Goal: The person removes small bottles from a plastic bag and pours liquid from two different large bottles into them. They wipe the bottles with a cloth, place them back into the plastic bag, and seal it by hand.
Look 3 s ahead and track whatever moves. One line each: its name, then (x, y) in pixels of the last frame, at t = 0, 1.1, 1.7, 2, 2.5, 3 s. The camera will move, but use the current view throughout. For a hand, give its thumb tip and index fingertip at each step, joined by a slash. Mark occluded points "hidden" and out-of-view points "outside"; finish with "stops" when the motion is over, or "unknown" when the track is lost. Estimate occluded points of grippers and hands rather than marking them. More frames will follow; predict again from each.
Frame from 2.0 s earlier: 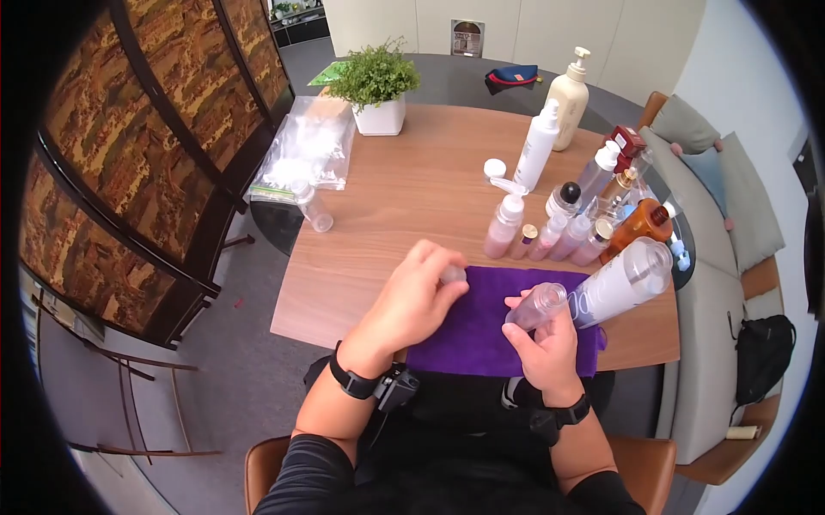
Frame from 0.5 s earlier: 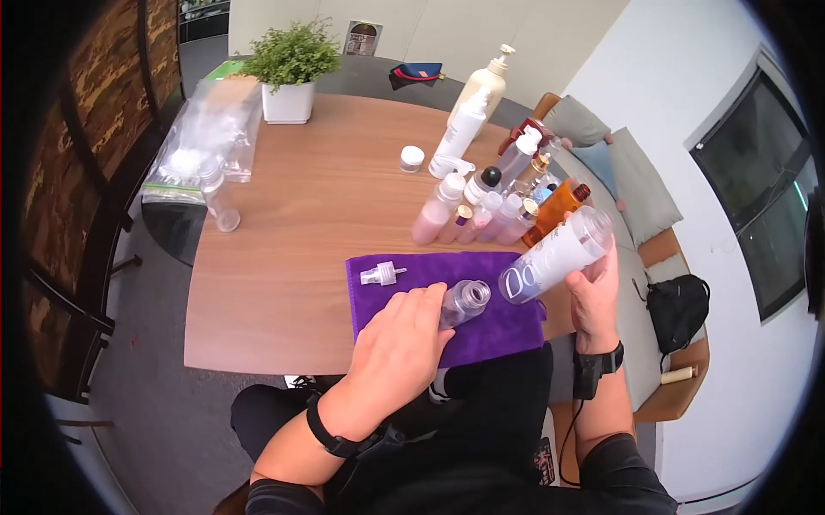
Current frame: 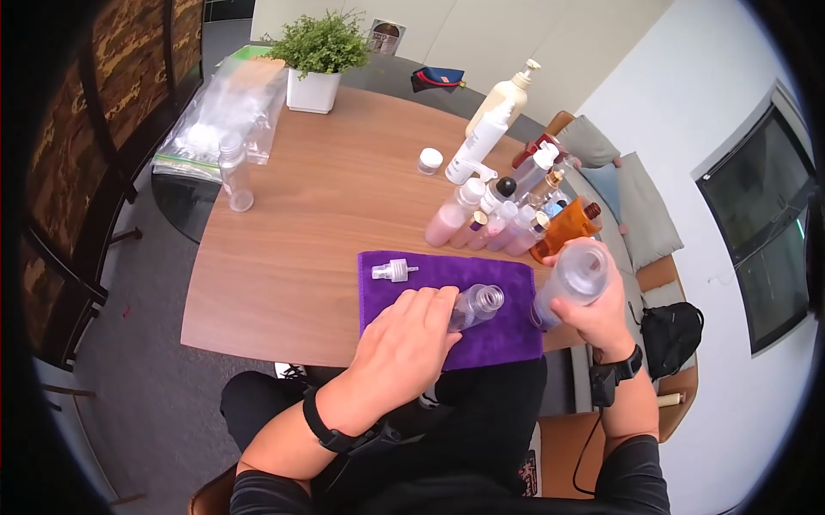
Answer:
large clear Dove bottle: (570, 281) (542, 292) (544, 290) stops
right hand: (551, 301)/(567, 245) (538, 317)/(533, 261) (543, 314)/(537, 255) stops

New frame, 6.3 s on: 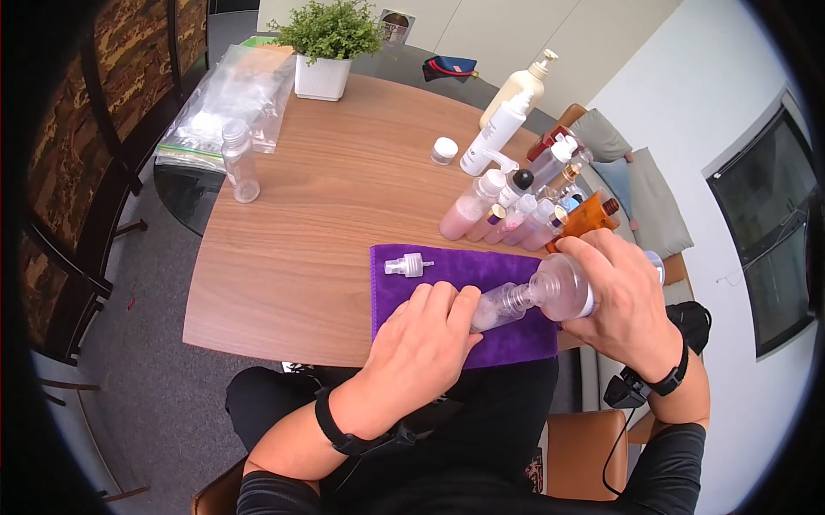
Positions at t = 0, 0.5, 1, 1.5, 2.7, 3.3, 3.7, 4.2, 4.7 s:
large clear Dove bottle: (570, 286) (566, 288) (598, 256) (584, 256) stops
small clear spray bottle: (498, 306) (497, 306) (485, 304) (472, 308) (463, 308) (481, 315) (480, 315) (497, 266) (438, 211)
white spray pump top: (407, 265) (407, 265) (407, 265) (407, 265) (474, 261) (513, 302) (518, 302) (514, 232) (449, 173)
left hand: (470, 338)/(475, 297) (470, 337)/(473, 297) (467, 335)/(471, 293) (467, 334)/(477, 290) (464, 286)/(482, 246) (498, 329)/(511, 290) (496, 333)/(521, 265) (492, 250)/(508, 212) (436, 189)/(439, 148)
right hand: (566, 309)/(565, 252) (564, 311)/(560, 251) (597, 254)/(604, 202) (584, 261)/(603, 220) (477, 332)/(488, 289) (482, 335)/(495, 291) (480, 337)/(490, 293) (486, 327)/(525, 257) (473, 338)/(486, 296)

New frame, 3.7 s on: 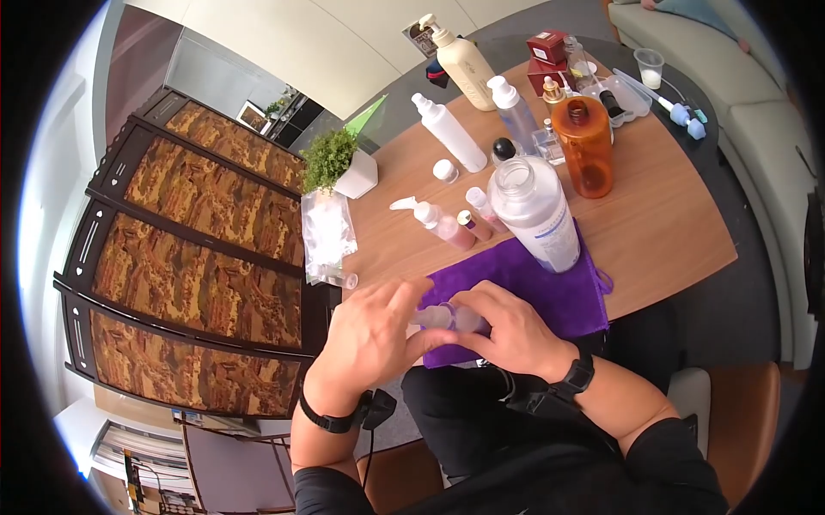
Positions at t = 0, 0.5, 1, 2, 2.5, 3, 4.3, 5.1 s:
small clear spray bottle: (464, 318) (441, 284) (426, 246) stops
white spray pump top: (432, 317) (387, 279) (395, 230) stops
small clear bottle: (339, 278) hidden hidden (345, 281) (468, 310) (460, 314) (474, 303) (480, 300)
small translucent bottle cap: (320, 273) hidden hidden (329, 271) (451, 304) (427, 309) (432, 294) (437, 294)
left hand: (437, 340)/(427, 287) (392, 292)/(383, 265) (399, 243)/(385, 217) (339, 278)/(326, 262) (452, 325)/(441, 283) (441, 316)/(417, 305) (426, 308)/(400, 277) (477, 321)/(448, 291)
right hand: (455, 339)/(455, 301) (453, 332)/(470, 260) (456, 339)/(455, 305) (457, 340)/(454, 315) (462, 331)/(456, 285) (460, 334)/(451, 298) (463, 325)/(458, 283) (553, 246)/(610, 150)

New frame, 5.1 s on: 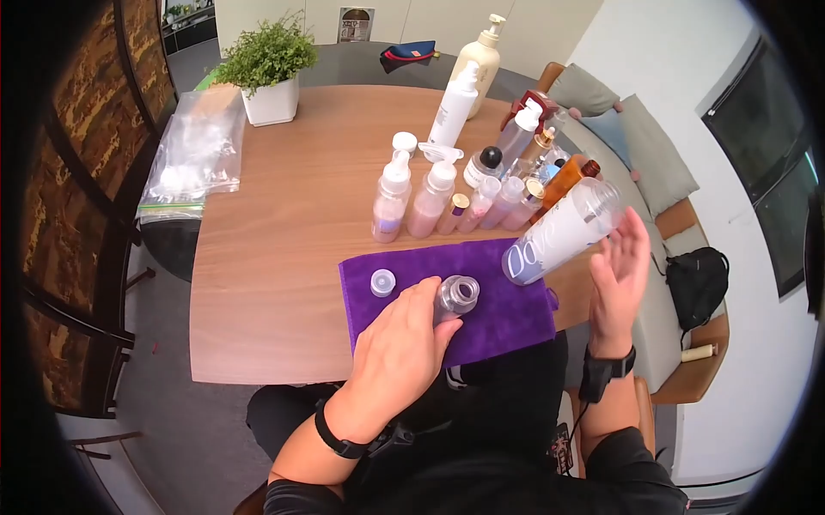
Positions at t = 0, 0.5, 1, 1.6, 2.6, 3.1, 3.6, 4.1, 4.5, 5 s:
large clear Dove bottle: (562, 233) (567, 251) (540, 273) (529, 275) (537, 270) stops
right hand: (590, 254)/(626, 207) (541, 264)/(572, 209) (521, 303)/(527, 243) (527, 302)/(517, 246) (532, 291)/(519, 234) (532, 290)/(518, 233) (535, 286)/(517, 234) (536, 285)/(517, 233) (536, 285)/(516, 230) (542, 284)/(515, 233)

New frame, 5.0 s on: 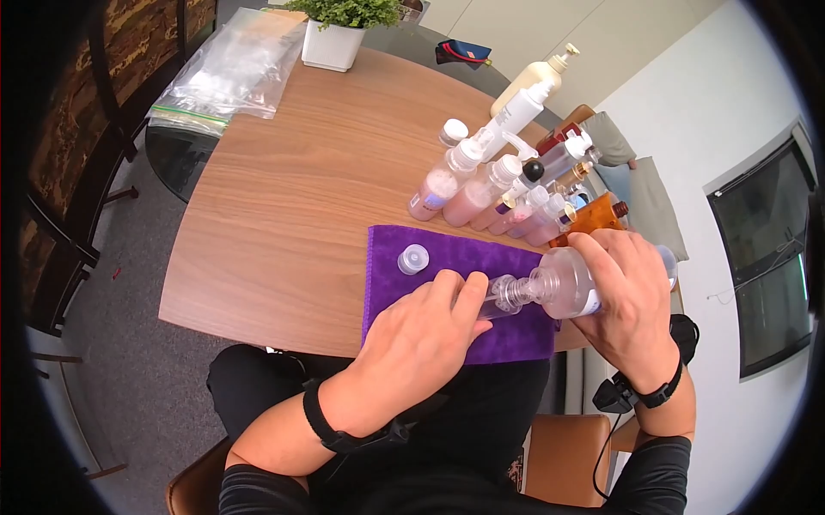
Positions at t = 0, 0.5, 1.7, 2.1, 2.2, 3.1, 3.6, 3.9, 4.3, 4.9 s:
large clear Dove bottle: (579, 282) (579, 280) (588, 276) (591, 273) (591, 273) (607, 263) (609, 260) (610, 258) (612, 256) (613, 251)
right hand: (574, 299)/(575, 241) (580, 295)/(575, 238) (593, 285)/(575, 234) (597, 277)/(575, 232) (596, 277)/(573, 232) (592, 269)/(568, 229) (589, 268)/(568, 229) (588, 266)/(567, 228) (587, 267)/(565, 228) (581, 262)/(561, 226)

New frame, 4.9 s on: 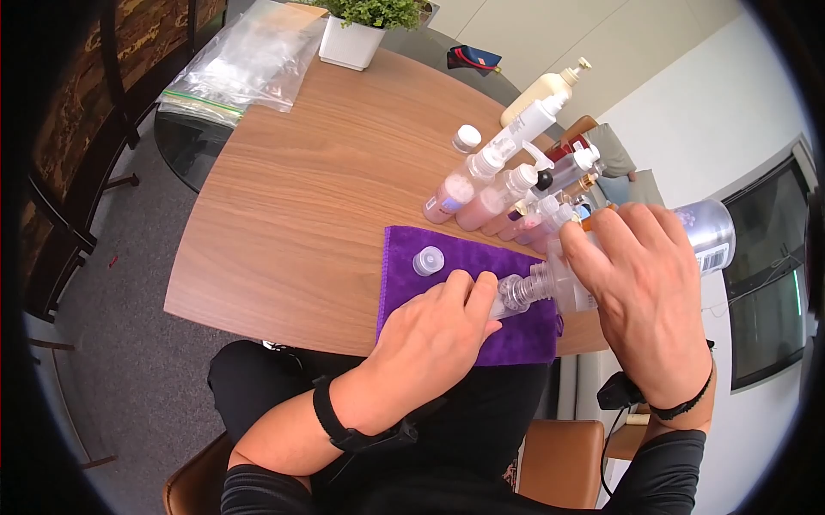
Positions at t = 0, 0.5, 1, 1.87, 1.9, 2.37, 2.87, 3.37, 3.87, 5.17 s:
large clear Dove bottle: (624, 259) (625, 255) (625, 255) (625, 254) (625, 254) (625, 253) (625, 253) (623, 266) (597, 286) (625, 284)
small clear bottle: (508, 296) (507, 296) (507, 295) (507, 296) (506, 296) (506, 296) (506, 296) (507, 297) (506, 300) (466, 305)
left hand: (492, 328)/(487, 282) (491, 327)/(488, 283) (490, 329)/(486, 285) (490, 329)/(485, 283) (490, 330)/(485, 284) (489, 329)/(485, 283) (488, 329)/(485, 284) (489, 329)/(486, 284) (488, 329)/(489, 286) (468, 325)/(476, 290)
right hand: (594, 268)/(578, 234) (600, 268)/(581, 238) (600, 269)/(580, 239) (596, 270)/(576, 238) (595, 270)/(576, 238) (598, 270)/(576, 239) (596, 270)/(575, 237) (603, 277)/(584, 239) (599, 293)/(588, 245) (620, 272)/(637, 262)

